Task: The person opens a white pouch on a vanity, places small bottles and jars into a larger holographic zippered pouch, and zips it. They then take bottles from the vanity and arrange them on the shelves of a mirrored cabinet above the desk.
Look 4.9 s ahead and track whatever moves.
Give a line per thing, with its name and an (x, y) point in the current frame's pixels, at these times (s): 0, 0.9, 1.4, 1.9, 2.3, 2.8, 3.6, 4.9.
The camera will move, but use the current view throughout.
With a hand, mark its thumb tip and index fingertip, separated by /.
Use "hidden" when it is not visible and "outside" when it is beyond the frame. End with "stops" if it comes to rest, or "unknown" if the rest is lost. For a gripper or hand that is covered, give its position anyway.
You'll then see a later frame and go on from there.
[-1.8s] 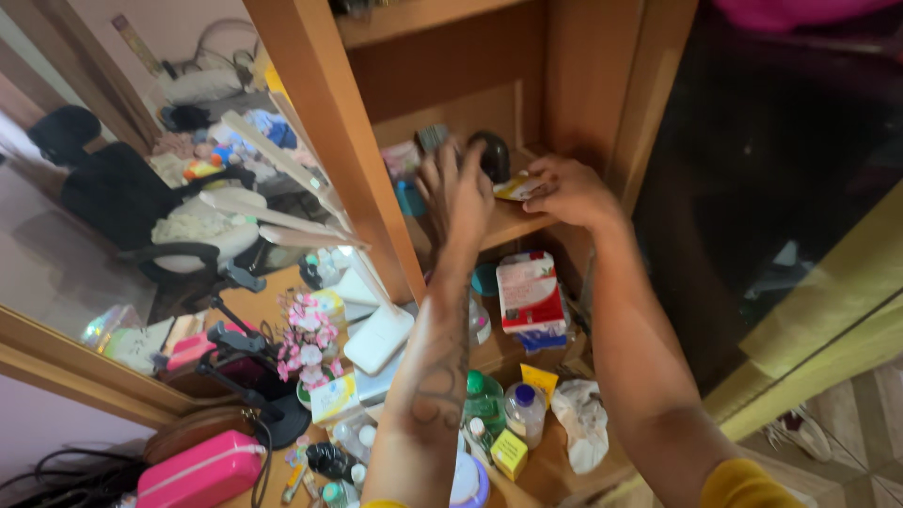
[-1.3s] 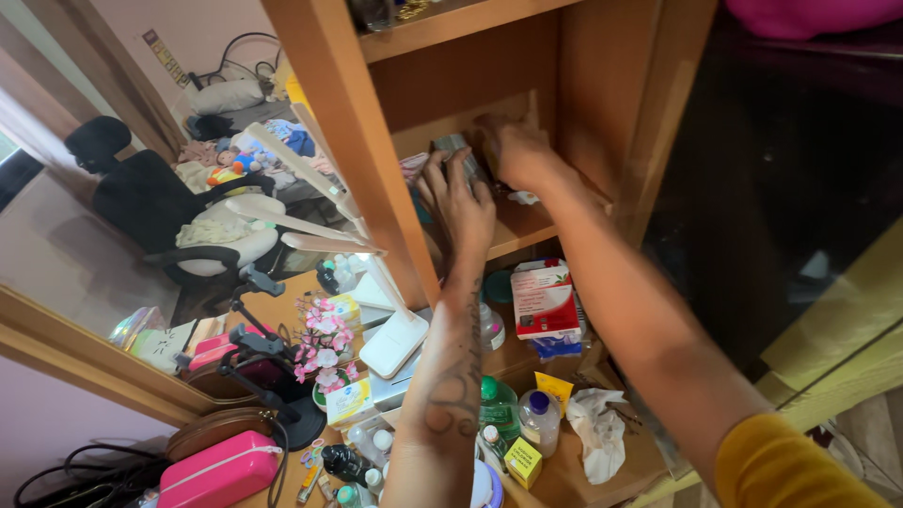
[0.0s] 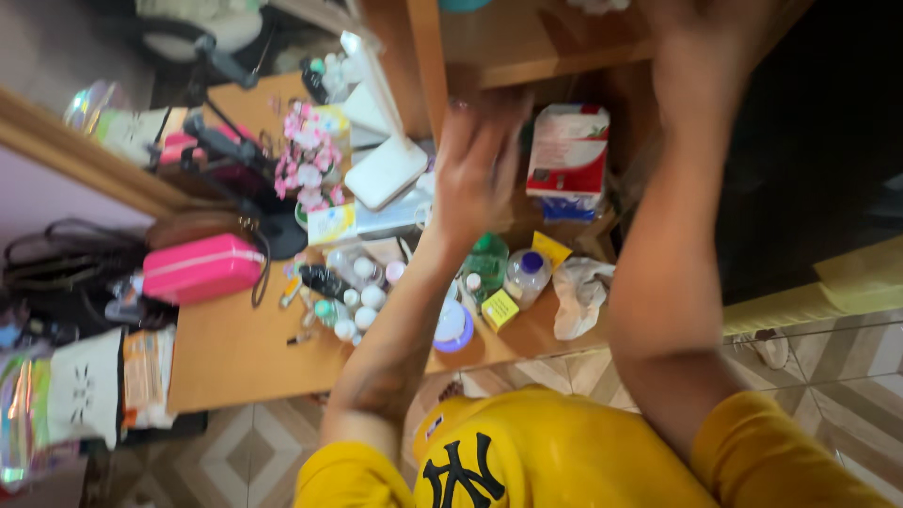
green plastic bottle: (485, 262) (516, 168) outside outside outside stops
clear bottle of white lotion with blue cap: (526, 277) (526, 277) (526, 277) (544, 279) (556, 281) outside outside outside
yellow tube: (550, 250) (550, 250) (550, 250) (550, 250) (550, 250) (550, 250) (550, 250) (559, 219)
left hand: (508, 134)/(517, 111) (521, 195)/(507, 115) (596, 207)/(601, 147) (563, 269)/(575, 239) (567, 261)/(582, 234) outside outside (549, 218)/(565, 205)

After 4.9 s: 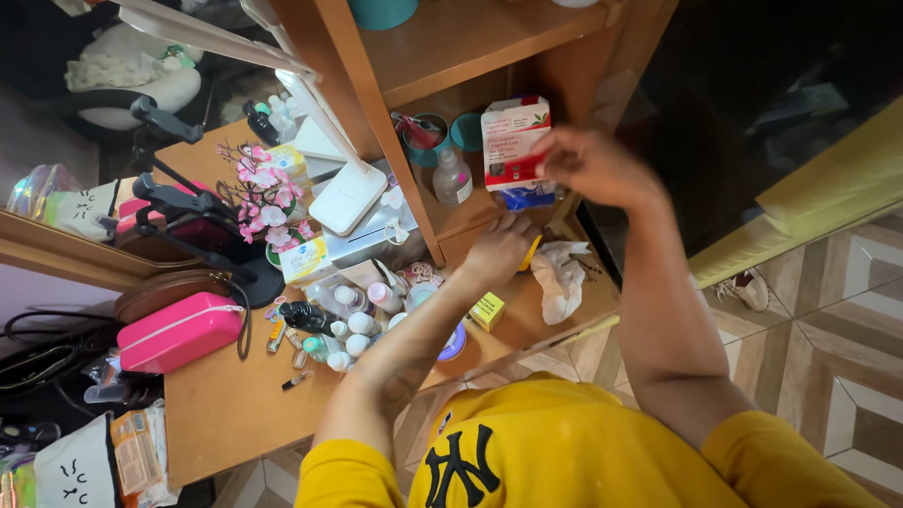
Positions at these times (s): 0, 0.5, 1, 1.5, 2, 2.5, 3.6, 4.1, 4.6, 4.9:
yellow tube: (529, 253) (581, 143) outside outside outside outside outside hidden hidden hidden
white butterfly-shaped piece: (552, 8) (552, 8) (552, 8) (552, 8) (552, 8) hidden outside hidden hidden hidden
left hand: (522, 248)/(537, 234) (549, 115)/(560, 62) (613, 22)/outside outside outside outside (486, 195)/(491, 164) (429, 208)/(428, 189) (458, 292)/(472, 271) (456, 298)/(460, 291)
right hand: (543, 170)/(535, 151) (549, 163)/(544, 142) outside (615, 44)/outside (575, 52)/(571, 14) (512, 50)/(517, 2) outside unknown

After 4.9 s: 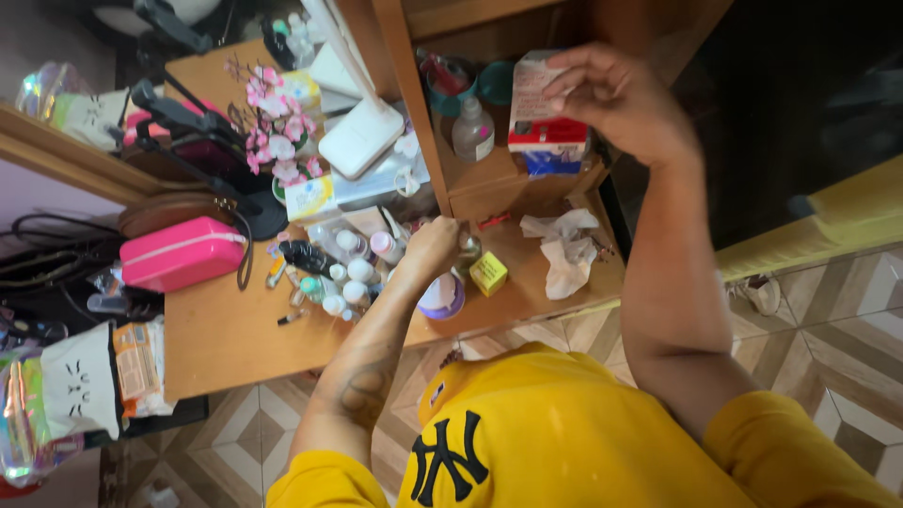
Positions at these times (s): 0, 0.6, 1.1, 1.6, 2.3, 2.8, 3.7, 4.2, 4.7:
slim glass bottle with white cap: (467, 247) (481, 234) (467, 241) (467, 241) (476, 207) outside outside hidden hidden
black pump bottle: (308, 258) (308, 258) (308, 258) (308, 258) (308, 258) (308, 258) (308, 258) (308, 258) (313, 236)
left hand: (456, 246)/(461, 239) (465, 236)/(471, 215) (494, 291)/(510, 262) (348, 258)/(342, 236) (497, 260)/(461, 186) outside outside unknown
right hand: (557, 108)/(550, 70) (534, 244)/(514, 217) (605, 54)/(621, 27) (473, 221)/(450, 202) (493, 208)/(468, 185) outside outside outside (428, 167)/(438, 88)

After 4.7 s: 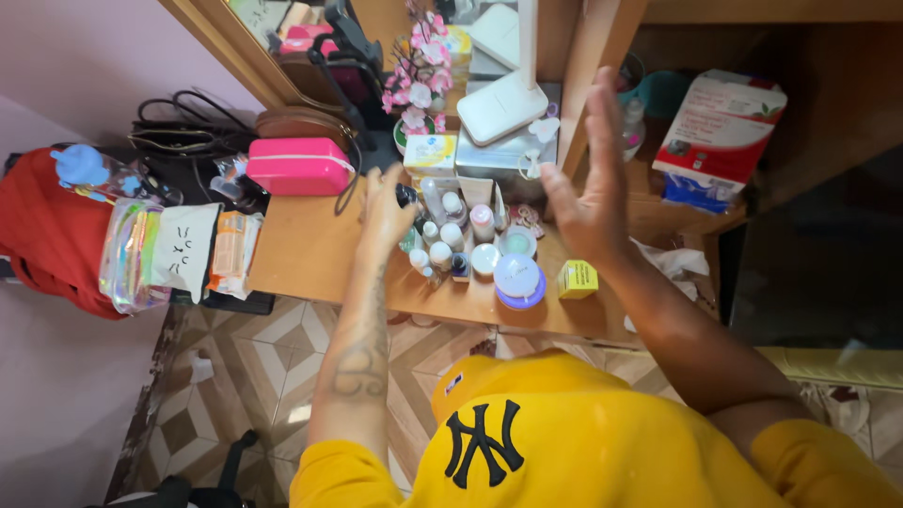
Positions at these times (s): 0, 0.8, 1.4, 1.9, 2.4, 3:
black pump bottle: (405, 196) (739, 12) outside outside outside outside
left hand: (416, 200)/(398, 165) (796, 85)/outside outside (810, 7)/outside outside outside
right hand: (548, 166)/(595, 95) (616, 185)/(666, 81) (731, 37)/outside outside (864, 9)/outside (856, 13)/outside

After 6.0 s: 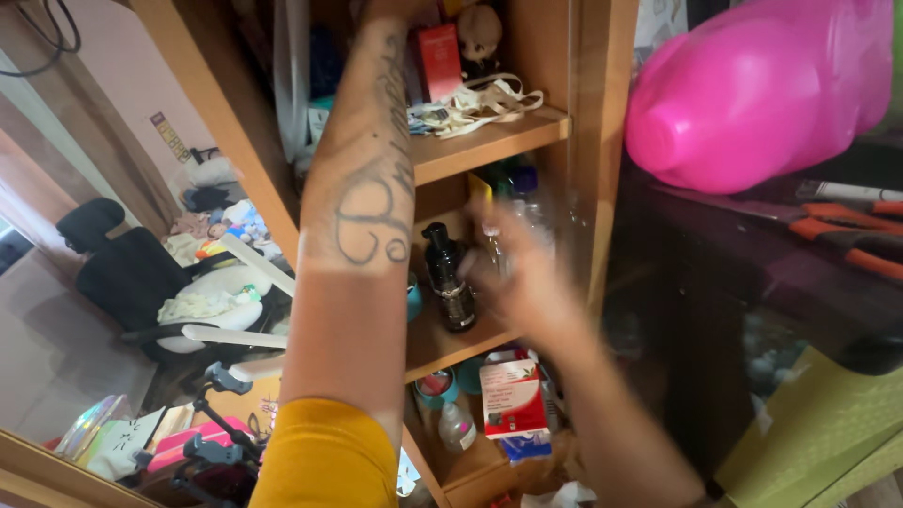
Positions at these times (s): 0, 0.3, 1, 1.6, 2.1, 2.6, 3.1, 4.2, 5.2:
right hand: (477, 262)/(478, 203) (457, 45)/(461, 3) (454, 52)/(450, 18) (457, 42)/outside (466, 45)/(459, 1) (482, 48)/(465, 13) (483, 56)/outside (523, 296)/(516, 286) (497, 353)/(501, 324)

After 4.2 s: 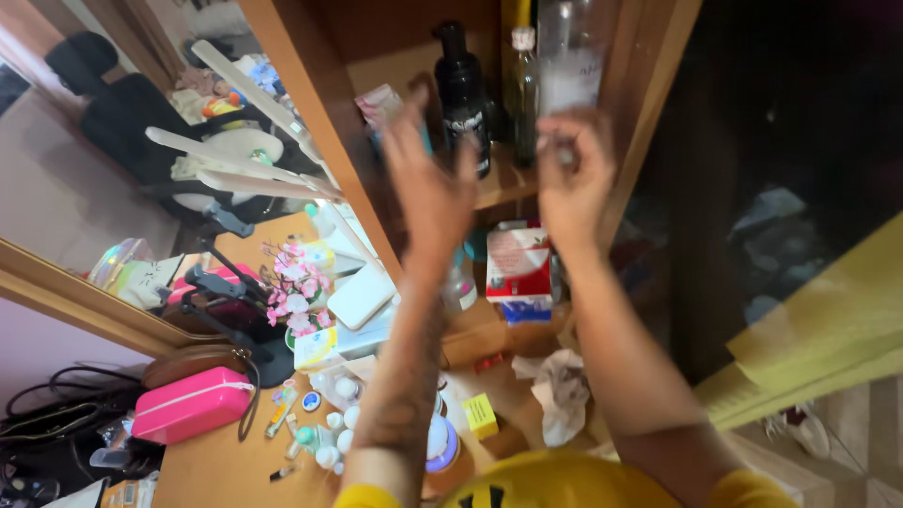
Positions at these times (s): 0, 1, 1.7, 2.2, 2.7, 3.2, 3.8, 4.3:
black pump bottle: (463, 102) (463, 102) (463, 102) (463, 102) (483, 112) (490, 103) (475, 104) (488, 121)
dark oval case: hidden hidden (444, 183) (454, 190) (463, 198) stops
left hand: (469, 132)/(422, 88) (461, 145)/(464, 126) (440, 191)/(416, 167) (475, 184)/(441, 142) (497, 123)/(470, 94) (497, 123)/(475, 81) (495, 123)/(444, 92) (494, 151)/(469, 125)
right hand: (546, 149)/(543, 132) (501, 212)/(515, 182) (498, 214)/(509, 185) (503, 210)/(511, 180) stops

